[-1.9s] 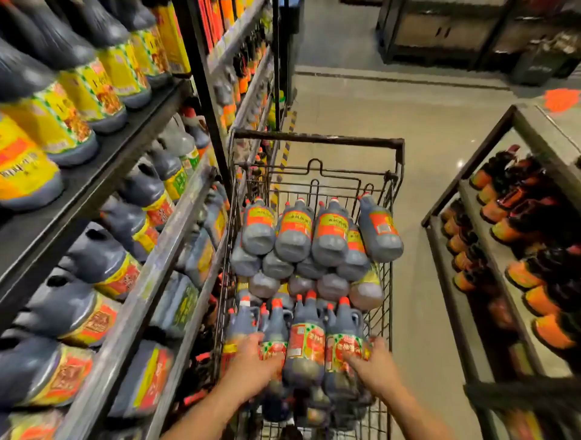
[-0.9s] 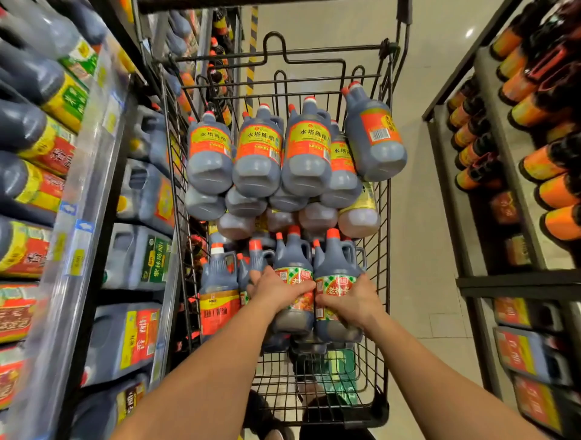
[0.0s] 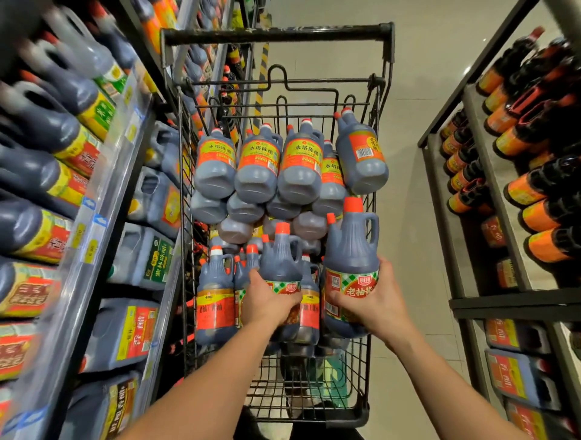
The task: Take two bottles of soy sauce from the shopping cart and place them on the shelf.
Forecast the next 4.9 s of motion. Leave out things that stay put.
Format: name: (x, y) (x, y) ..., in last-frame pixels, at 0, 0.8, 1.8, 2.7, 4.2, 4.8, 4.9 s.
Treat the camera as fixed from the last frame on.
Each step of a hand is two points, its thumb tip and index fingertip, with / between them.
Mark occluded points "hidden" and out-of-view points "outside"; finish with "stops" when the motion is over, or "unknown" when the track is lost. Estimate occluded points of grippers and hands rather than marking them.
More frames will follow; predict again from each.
soy sauce jug with green checkered label: (281, 283) (19, 329) hidden hidden hidden hidden hidden
soy sauce jug with green checkered label: (351, 270) (216, 235) outside outside outside outside outside
left hand: (305, 292)/(266, 273) (130, 317)/(20, 273) unknown
right hand: (329, 298)/(362, 259) (181, 311)/(219, 213) outside outside outside outside outside

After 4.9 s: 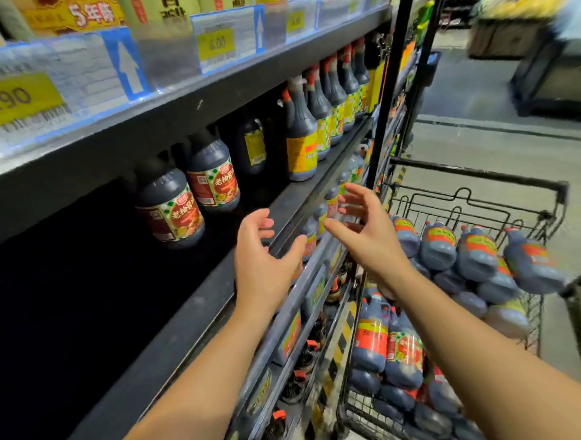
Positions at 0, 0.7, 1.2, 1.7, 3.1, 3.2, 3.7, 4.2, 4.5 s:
soy sauce jug with red and yellow label: (370, 337) (370, 337) (370, 337) (371, 336) (376, 335) (377, 336) (383, 334) (396, 283) (373, 252)
soy sauce jug with green checkered label: (404, 352) (404, 352) (404, 352) (407, 346) (471, 341) (471, 341) (467, 332) (472, 299) (453, 271)
left hand: (303, 236)/(271, 210) (409, 290)/(385, 268) (416, 339)/(391, 319) (388, 347)/(380, 322) (394, 351)/(371, 316) (396, 353)/(370, 316) (405, 352)/(373, 320) (429, 301)/(384, 262) (406, 278)/(366, 232)
right hand: (324, 219)/(342, 187) (464, 300)/(482, 285) (451, 354)/(467, 342) (396, 346)/(422, 342) (460, 345)/(479, 333) (460, 344)/(478, 332) (458, 339)/(475, 321) (459, 312)/(482, 284) (439, 294)/(464, 254)

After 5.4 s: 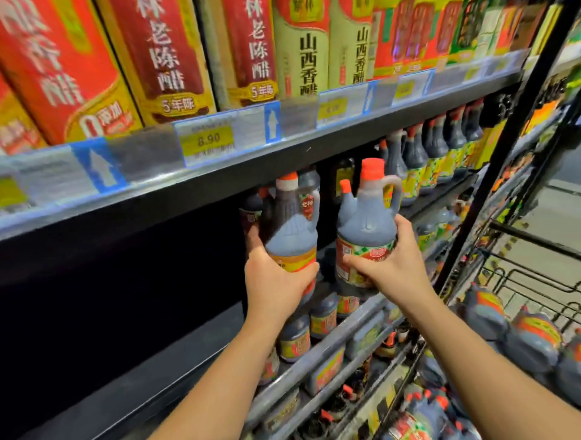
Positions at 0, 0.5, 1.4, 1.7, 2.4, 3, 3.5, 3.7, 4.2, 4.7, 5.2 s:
soy sauce jug with red and yellow label: (290, 243) (292, 228) (296, 223) (296, 220) (292, 217) stops
soy sauce jug with green checkered label: (366, 234) (339, 215) (326, 208) (325, 206) (322, 218) stops
left hand: (317, 262)/(265, 222) (316, 248)/(255, 214) (305, 249)/(254, 211) (305, 246)/(253, 209) (370, 297)/(343, 251) (463, 415)/(440, 368) outside/(445, 417) outside/(444, 428) outside/(417, 429) outside/(416, 426) outside
right hand: (344, 255)/(378, 214) (326, 233)/(351, 195) (320, 226)/(344, 182) (320, 227)/(344, 182) (398, 279)/(423, 241) outside outside outside outside outside outside

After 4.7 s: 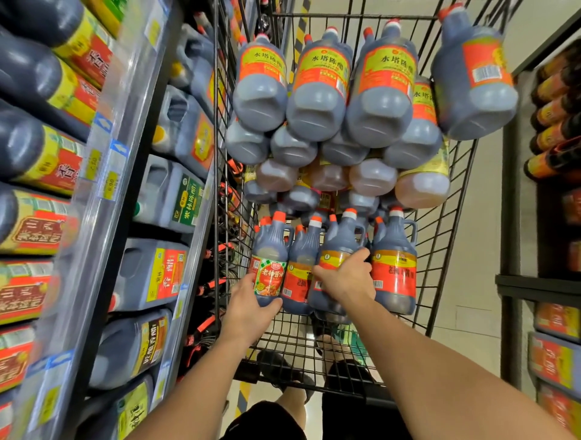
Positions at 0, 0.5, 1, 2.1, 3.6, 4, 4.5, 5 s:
soy sauce jug with red and yellow label: (338, 263) (400, 263) (516, 255) (494, 220) hidden hidden hidden hidden
soy sauce jug with red and yellow label: (394, 265) (394, 265) (391, 266) (349, 260) hidden hidden hidden hidden
left hand: (279, 299)/(257, 271) (330, 290)/(306, 263) (407, 282)/(364, 246) (379, 277)/(338, 231) unknown
right hand: (313, 266)/(355, 256) (375, 283)/(422, 237) (475, 277)/(557, 230) (453, 247)/(526, 189) unknown

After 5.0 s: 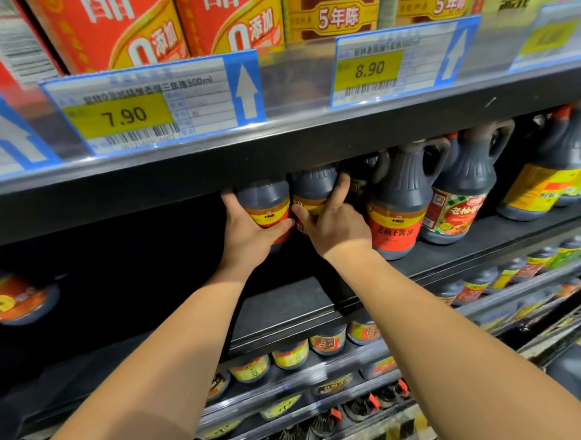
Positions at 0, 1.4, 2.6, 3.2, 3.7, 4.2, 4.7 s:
left hand: (291, 222)/(241, 185) outside/(489, 405) outside outside/(482, 439) outside outside outside
right hand: (299, 204)/(350, 170) outside outside outside outside outside outside

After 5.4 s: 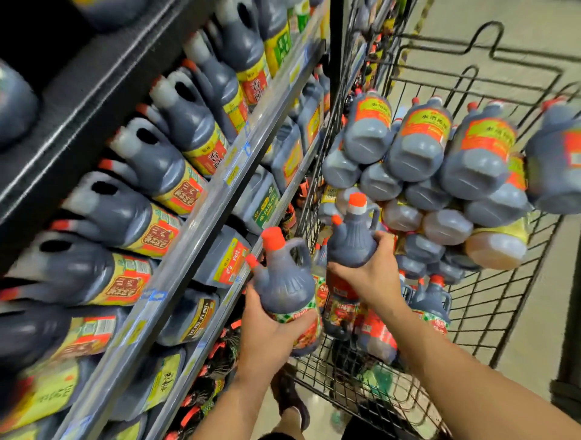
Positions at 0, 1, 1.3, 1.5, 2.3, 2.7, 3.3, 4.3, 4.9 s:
soy sauce jug with green checkered label: (287, 295) hidden hidden hidden outside outside outside hidden hidden
soy sauce jug with red and yellow label: (352, 249) hidden hidden hidden outside outside outside hidden hidden

